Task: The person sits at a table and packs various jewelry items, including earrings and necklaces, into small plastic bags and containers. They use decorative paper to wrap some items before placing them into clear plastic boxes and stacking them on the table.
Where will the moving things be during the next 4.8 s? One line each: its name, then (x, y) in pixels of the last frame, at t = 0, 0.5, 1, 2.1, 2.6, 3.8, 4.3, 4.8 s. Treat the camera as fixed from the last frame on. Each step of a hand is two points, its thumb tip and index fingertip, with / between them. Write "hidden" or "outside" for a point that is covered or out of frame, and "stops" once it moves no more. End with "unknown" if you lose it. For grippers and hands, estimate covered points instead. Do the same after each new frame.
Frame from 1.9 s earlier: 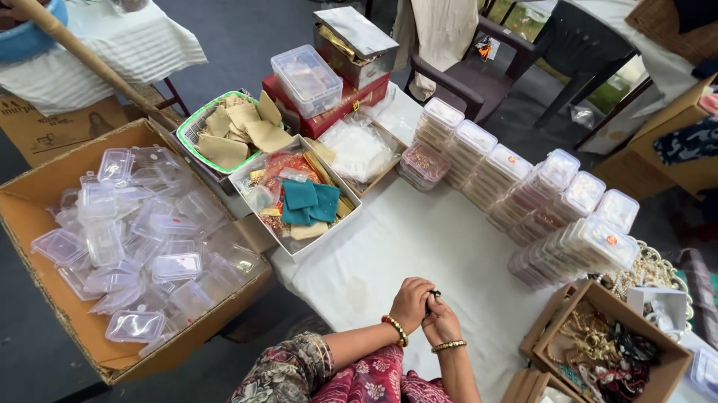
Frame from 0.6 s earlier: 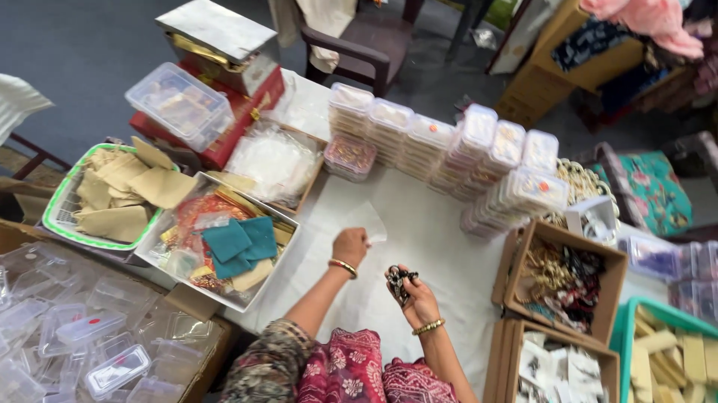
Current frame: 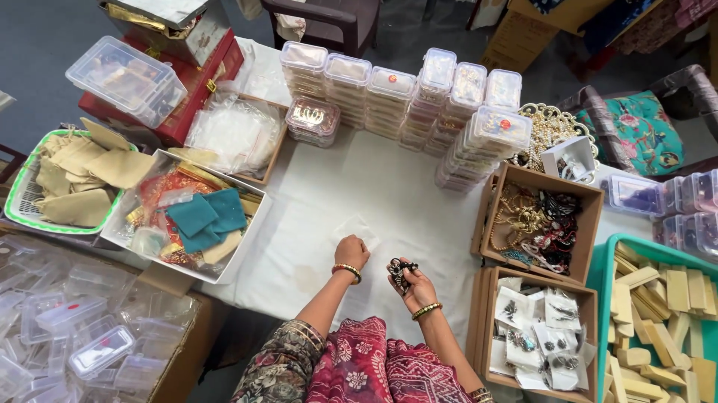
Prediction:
black beaded necklace: (399, 273) (398, 275) (395, 267) (378, 261) (378, 257) (355, 244) (355, 246) (362, 245)
left hand: (366, 253)/(364, 254) (371, 257)/(369, 259) (373, 269)/(364, 266) (371, 253)/(373, 250) (368, 255)/(373, 249) (371, 254)/(374, 247) (338, 249)/(339, 240) (354, 244)/(341, 214)
right hand: (406, 268)/(400, 259) (404, 270)/(398, 260) (401, 262)/(396, 253) (376, 257)/(378, 254) (377, 261)/(380, 248) (383, 271)/(373, 253) (374, 250)/(382, 244) (366, 236)/(367, 231)

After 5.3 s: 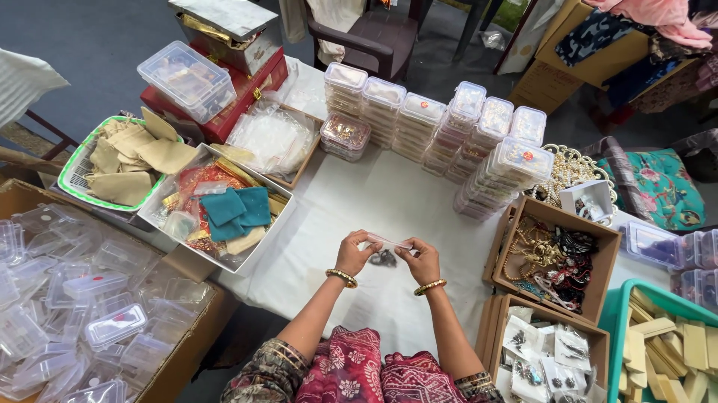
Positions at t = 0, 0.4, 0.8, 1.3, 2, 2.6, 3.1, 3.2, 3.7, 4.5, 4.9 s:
black beaded necklace: (384, 259) (376, 264) (377, 271) (375, 264) (374, 284) (381, 279) (372, 278) (373, 276) (375, 271) (369, 250) (363, 250)
small clear plastic bag: (385, 252) (375, 266) (377, 271) (375, 265) (374, 281) (382, 273) (374, 274) (375, 271) (376, 268) (368, 247) (362, 247)
left hand: (382, 245)/(377, 243) (366, 276)/(366, 271) (370, 272)/(363, 274) (368, 269)/(361, 266) (370, 262)/(371, 252) (375, 265)/(371, 256) (374, 259)/(370, 247) (374, 259)/(373, 249) (371, 249)/(370, 254) (284, 239)/(286, 236) (204, 181)/(206, 175)
right hand: (394, 250)/(397, 250) (386, 280)/(389, 278) (385, 276)/(390, 269) (376, 287)/(375, 274) (384, 269)/(380, 266) (392, 267)/(391, 260) (380, 273)/(374, 276) (381, 270)/(375, 271) (372, 274)/(373, 266) (371, 253)/(372, 250) (366, 252)/(366, 249)

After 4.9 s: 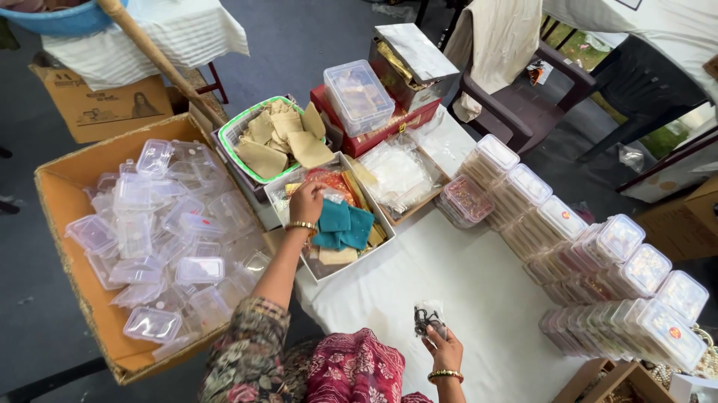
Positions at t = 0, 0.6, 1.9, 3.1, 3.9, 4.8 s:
black beaded necklace: (427, 322) (428, 309) (457, 389) (447, 388) (449, 388) (435, 367)
small clear plastic bag: (427, 319) (428, 305) (459, 385) (448, 383) (450, 383) (436, 364)
red and gold organza pouch: (325, 185) (343, 188) (431, 302) (432, 307) (430, 309) (423, 309)
left hand: (321, 191)/(325, 186) (344, 172)/(337, 172) (428, 353)/(434, 333) (429, 339)/(424, 336) (429, 348)/(429, 346) (429, 345)/(430, 330)
right hand: (430, 326)/(430, 323) (429, 313)/(431, 311) (458, 393)/(460, 390) (447, 390)/(450, 385) (451, 389)/(453, 386) (434, 370)/(439, 368)

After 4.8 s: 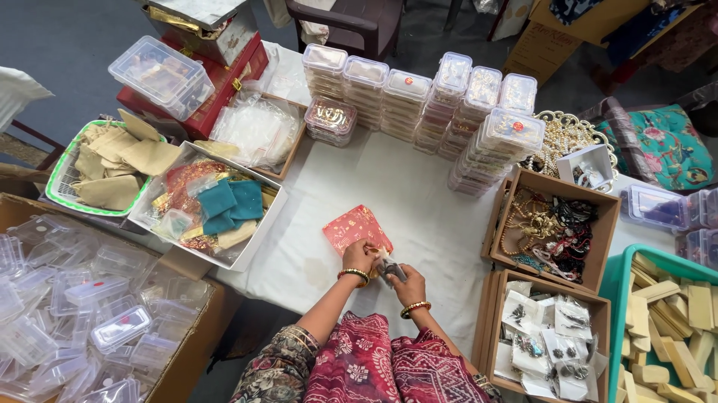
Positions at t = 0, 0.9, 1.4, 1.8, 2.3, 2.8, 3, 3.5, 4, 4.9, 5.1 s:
black beaded necklace: (390, 271) (370, 252) (357, 257) (356, 255) (355, 255) (361, 255) (364, 256) (372, 256) (376, 243) (372, 253) hidden
small clear plastic bag: (389, 269) (370, 252) (357, 257) (356, 255) (355, 255) hidden hidden hidden hidden hidden hidden
red and gold organza pouch: (357, 232) (366, 237) (363, 241) (363, 241) (365, 249) (376, 247) (381, 248) (383, 247) (385, 261) (390, 250) (390, 248)
left hand: (378, 257)/(372, 244) (387, 270)/(399, 254) (387, 267)/(400, 254) (387, 266)/(402, 246) (342, 253)/(343, 233) (377, 246)/(371, 238) (376, 242)/(370, 239) (363, 242)/(360, 238) (353, 274)/(369, 259) (360, 242)/(356, 241) (365, 253)/(360, 251)
right hand: (390, 274)/(394, 270) (393, 256)/(391, 250) (392, 257)/(384, 256) (405, 250)/(385, 251) (389, 257)/(400, 254) (384, 244)/(382, 229) (398, 247)/(399, 234) (416, 237)/(415, 231) (414, 281)/(411, 261) (422, 246)/(420, 243) (426, 253)/(424, 251)

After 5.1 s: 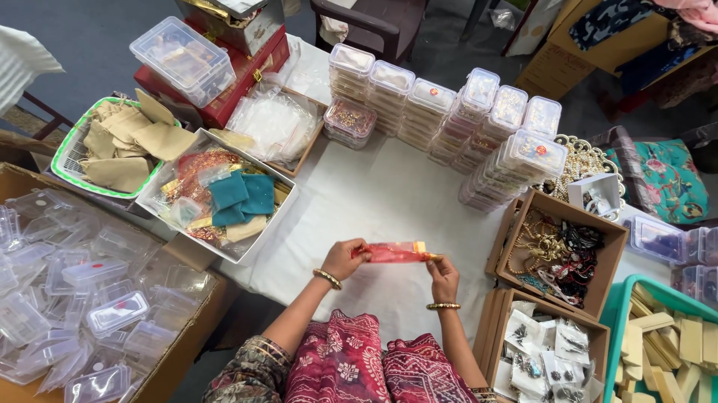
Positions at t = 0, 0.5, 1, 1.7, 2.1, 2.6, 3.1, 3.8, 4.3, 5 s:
black beaded necklace: hidden hidden hidden hidden hidden (383, 257) (384, 264) (370, 270) (347, 248) (366, 216)
red and gold organza pouch: (395, 252) (387, 269) (391, 270) (381, 262) (391, 259) (385, 260) (385, 265) (372, 270) (346, 248) (364, 217)
small clear plastic box with hinged lid: (118, 313) (118, 313) (118, 313) (118, 313) (118, 313) (118, 313) (118, 313) (118, 313) (118, 313) (133, 287)
left hand: (370, 254)/(366, 252) (363, 268)/(361, 257) (373, 273)/(375, 267) (373, 260)/(373, 251) (373, 255)/(370, 242) (379, 257)/(380, 251) (383, 268)/(385, 250) (367, 275)/(378, 254) (335, 245)/(333, 232) (164, 286)/(163, 273)
right hand: (429, 260)/(427, 258) (416, 270)/(421, 273) (403, 268)/(423, 250) (382, 277)/(383, 273) (403, 264)/(403, 255) (400, 265)/(416, 248) (400, 261)/(398, 260) (382, 271)/(378, 266) (356, 254)/(353, 250) (372, 221)/(372, 217)

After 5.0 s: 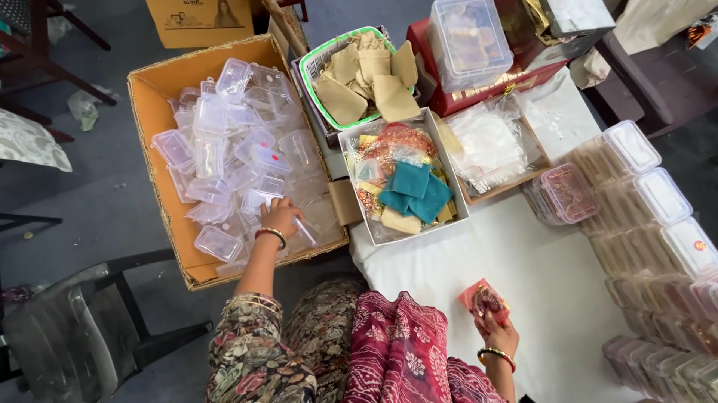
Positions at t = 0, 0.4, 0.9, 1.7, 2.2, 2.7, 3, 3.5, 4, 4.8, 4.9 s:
black beaded necklace: (486, 301) (500, 317) hidden hidden hidden hidden hidden hidden hidden hidden hidden
red and gold organza pouch: (484, 301) (499, 316) (501, 360) (482, 365) (475, 369) (469, 374) stops
small clear plastic box with hinged lid: (275, 210) (330, 184) (484, 330) (490, 355) (485, 359) (476, 361) (474, 360) (471, 359) (476, 360) (468, 362) (468, 363)
left hand: (296, 229)/(301, 219) (323, 164)/(318, 163) (491, 310)/(491, 307) (464, 356)/(486, 355) (468, 370)/(487, 356) (463, 362)/(478, 360) (473, 378)/(480, 357) (454, 360)/(463, 358) (460, 361)/(462, 358) (455, 360)/(455, 357) (454, 361)/(454, 357)
right hand: (489, 312)/(490, 306) (502, 328)/(504, 323) (503, 371)/(510, 365) (473, 370)/(490, 367) (472, 377)/(490, 366) (456, 389)/(489, 371) (459, 387)/(476, 375) (459, 387)/(491, 368) (459, 388)/(482, 367) (464, 393)/(482, 373) (464, 394)/(481, 374)

